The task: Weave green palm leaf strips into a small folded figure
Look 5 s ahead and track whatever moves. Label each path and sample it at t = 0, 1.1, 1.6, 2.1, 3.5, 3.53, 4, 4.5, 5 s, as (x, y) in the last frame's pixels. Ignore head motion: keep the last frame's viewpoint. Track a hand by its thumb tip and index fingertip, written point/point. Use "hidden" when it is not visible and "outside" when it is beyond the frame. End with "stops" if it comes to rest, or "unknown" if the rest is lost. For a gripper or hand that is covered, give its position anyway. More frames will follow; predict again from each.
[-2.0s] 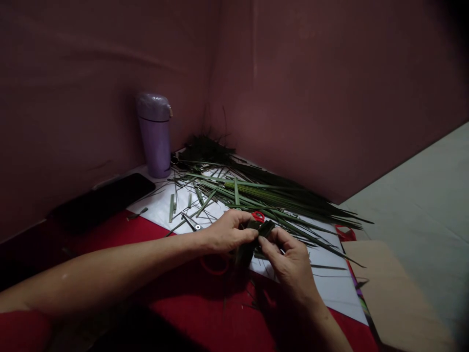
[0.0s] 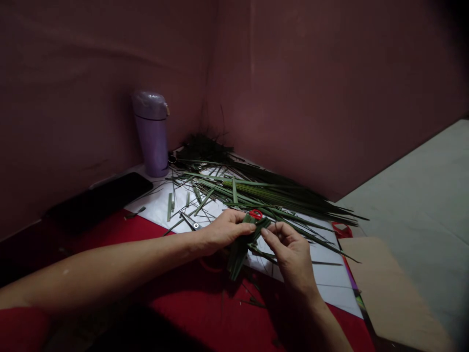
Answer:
right hand: (264, 229)/(268, 237) (264, 230)/(269, 239) (268, 234)/(267, 233) (268, 237)/(268, 235) (268, 233)/(268, 232) (268, 232)/(270, 233) (268, 232)/(268, 236) (267, 230)/(268, 236) (271, 228)/(268, 228)

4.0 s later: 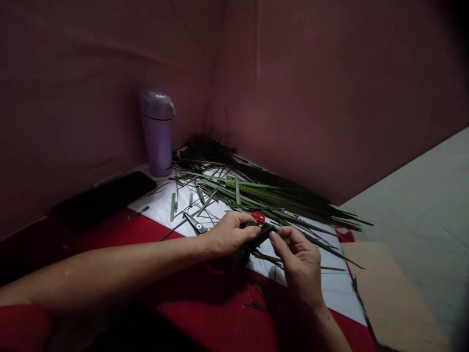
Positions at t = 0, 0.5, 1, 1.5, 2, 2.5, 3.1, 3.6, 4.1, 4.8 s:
left hand: (264, 230)/(259, 237) (268, 236)/(263, 241) (264, 232)/(258, 232) (262, 237)/(261, 237) (264, 238)/(258, 238) (263, 238)/(257, 236) (264, 236)/(259, 237) (265, 243)/(257, 240) (265, 241)/(258, 239) (259, 233)/(254, 231)

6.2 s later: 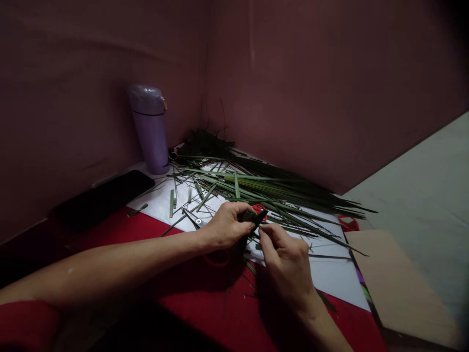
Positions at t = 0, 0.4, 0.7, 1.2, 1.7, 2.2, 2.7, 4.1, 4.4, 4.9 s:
folded green palm leaf figure: (248, 227) (247, 227) (246, 229) (244, 228) (243, 238) (243, 240) (243, 238) (243, 243) (242, 244) (241, 239)
right hand: (263, 233)/(258, 239) (262, 231)/(257, 238) (260, 229)/(256, 237) (258, 226)/(254, 229) (265, 233)/(258, 238) (265, 233)/(257, 234) (265, 232)/(258, 232) (260, 235)/(264, 242) (258, 235)/(262, 240) (265, 230)/(263, 235)

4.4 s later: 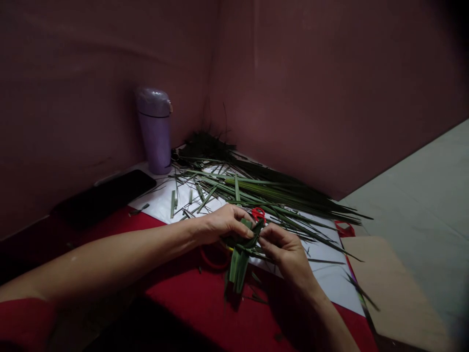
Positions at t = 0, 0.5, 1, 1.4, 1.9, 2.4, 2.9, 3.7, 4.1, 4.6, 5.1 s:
folded green palm leaf figure: (243, 246) (241, 241) (240, 241) (240, 241) (239, 241) (241, 238) (247, 225) (255, 214) (272, 243) (259, 213) (250, 240)
left hand: (256, 236)/(255, 229) (256, 234)/(256, 228) (256, 233)/(256, 227) (257, 230)/(255, 227) (258, 232)/(257, 229) (257, 230)/(258, 225) (251, 218)/(251, 221) (249, 216)/(257, 214) (258, 243)/(260, 249) (254, 210)/(253, 207) (256, 232)/(253, 225)
right hand: (258, 238)/(262, 243) (265, 233)/(263, 238) (260, 234)/(257, 237) (269, 236)/(258, 232) (261, 236)/(257, 241) (264, 234)/(258, 235) (271, 234)/(263, 226) (287, 226)/(282, 223) (291, 227)/(290, 218) (297, 226)/(298, 220) (272, 233)/(272, 225)

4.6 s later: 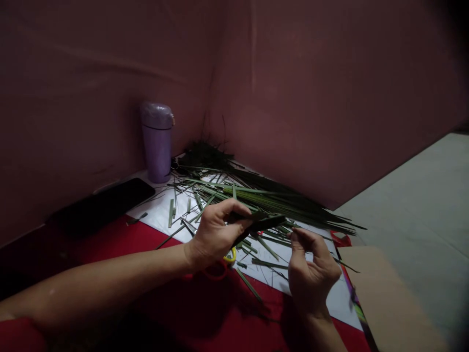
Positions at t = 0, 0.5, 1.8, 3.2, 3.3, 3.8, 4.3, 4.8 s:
folded green palm leaf figure: (258, 224) (249, 250) (248, 248) (248, 248) (248, 248) (247, 245) (245, 244) (245, 249)
left hand: (253, 221)/(251, 218) (255, 242)/(251, 235) (255, 234)/(249, 237) (248, 239)/(255, 236) (249, 239)/(256, 237) (249, 237)/(260, 236) (248, 237)/(259, 235) (246, 239)/(257, 240)
right hand: (294, 236)/(295, 231) (270, 244)/(270, 235) (266, 243)/(263, 242) (259, 249)/(252, 249) (257, 248)/(252, 250) (254, 244)/(250, 251) (253, 242)/(252, 249) (251, 241)/(251, 249)

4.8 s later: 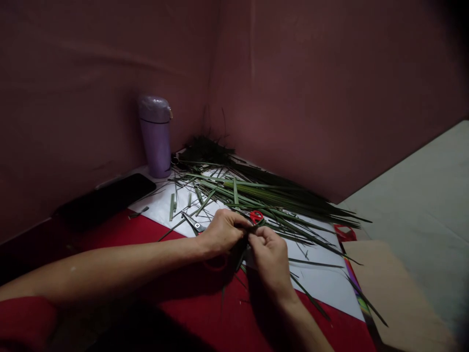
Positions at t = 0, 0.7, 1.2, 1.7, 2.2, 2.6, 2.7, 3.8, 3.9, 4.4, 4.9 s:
folded green palm leaf figure: (244, 241) (244, 244) (242, 245) (242, 244) (241, 242) (242, 243) (242, 244) (244, 250) (242, 250) stops
left hand: (245, 231)/(256, 232) (245, 231)/(251, 226) (247, 230)/(251, 227) (247, 229)/(249, 224) (248, 228)/(249, 223) (248, 230)/(251, 224) (248, 231)/(251, 224) (247, 237)/(252, 228) (247, 237)/(252, 225) stops
right hand: (250, 233)/(250, 241) (256, 235)/(250, 239) (256, 237)/(251, 240) (258, 237)/(251, 237) (257, 237)/(252, 236) (255, 237)/(256, 238) (255, 237)/(257, 238) (255, 237)/(259, 245) (256, 237)/(257, 243) (254, 239)/(251, 242) (252, 243)/(248, 243)

